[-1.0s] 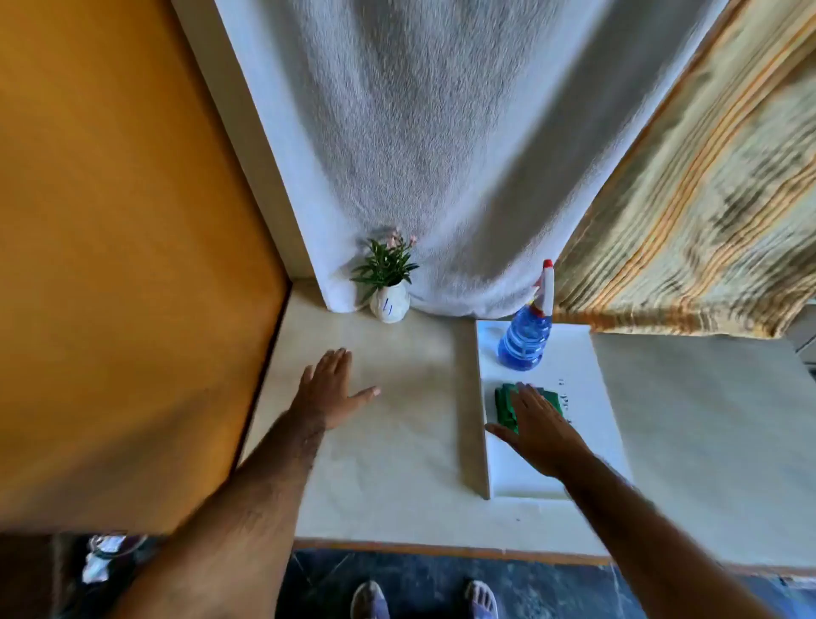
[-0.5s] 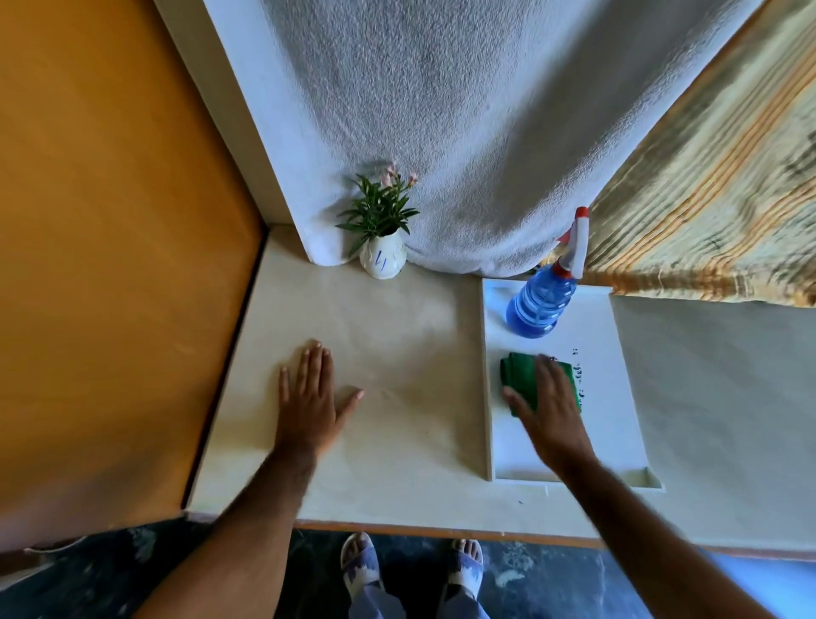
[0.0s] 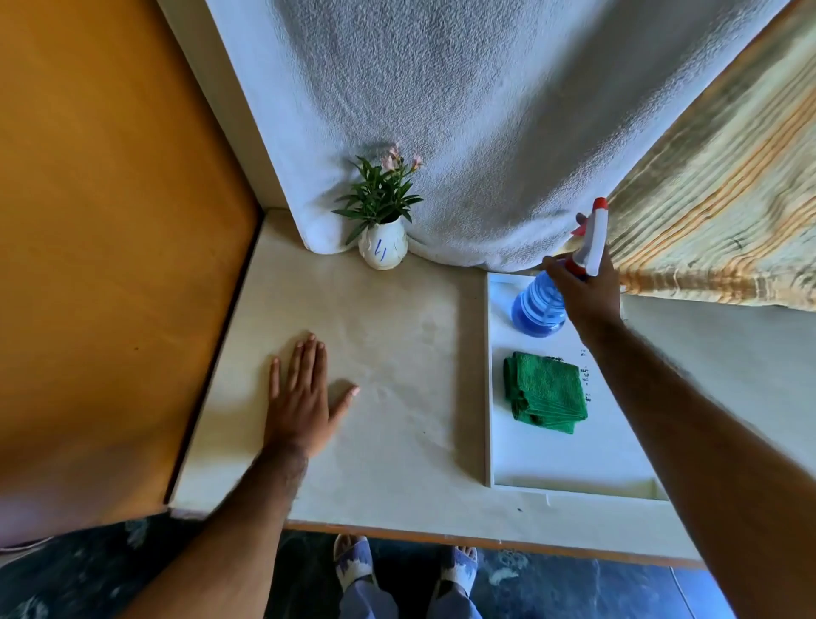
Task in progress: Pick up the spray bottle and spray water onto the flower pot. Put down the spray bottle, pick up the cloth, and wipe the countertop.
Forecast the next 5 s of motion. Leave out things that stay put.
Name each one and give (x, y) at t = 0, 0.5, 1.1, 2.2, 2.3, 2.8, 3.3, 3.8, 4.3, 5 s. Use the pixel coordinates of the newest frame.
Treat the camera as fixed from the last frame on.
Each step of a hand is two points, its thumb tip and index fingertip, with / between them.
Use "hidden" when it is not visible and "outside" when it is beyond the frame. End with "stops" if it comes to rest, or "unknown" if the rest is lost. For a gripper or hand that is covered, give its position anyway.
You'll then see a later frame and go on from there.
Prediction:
blue spray bottle: (553, 288) (473, 313) (416, 338) (528, 274) (550, 270) (560, 285) stops
folded green cloth: (546, 391) (546, 391) (546, 391) (546, 391) (546, 391) (546, 391) (546, 391) (540, 386) (385, 273) (362, 283)
right hand: (548, 264)/(574, 226) (455, 286)/(448, 263) (388, 290)/(396, 304) (531, 235)/(535, 210) (555, 229)/(565, 205) (558, 235)/(583, 232) (515, 410)/(548, 371) (564, 421)/(540, 373) (400, 283)/(382, 261) (375, 287)/(349, 273)

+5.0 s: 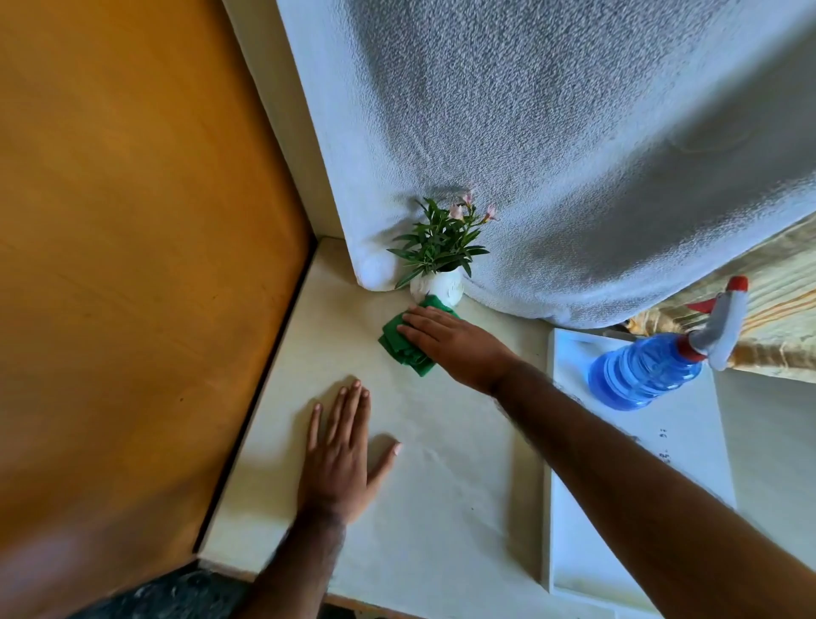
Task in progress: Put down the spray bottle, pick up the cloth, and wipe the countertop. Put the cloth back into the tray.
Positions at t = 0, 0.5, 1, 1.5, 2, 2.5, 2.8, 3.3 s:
folded green cloth: (420, 336) (416, 337) (440, 325) (421, 336) (418, 338) (526, 396) (607, 465) (608, 477)
right hand: (432, 338)/(405, 320) (440, 340)/(406, 325) (456, 330)/(430, 317) (437, 342)/(410, 329) (448, 351)/(414, 319) (558, 425)/(523, 374) (630, 508)/(610, 451) (569, 502)/(604, 447)

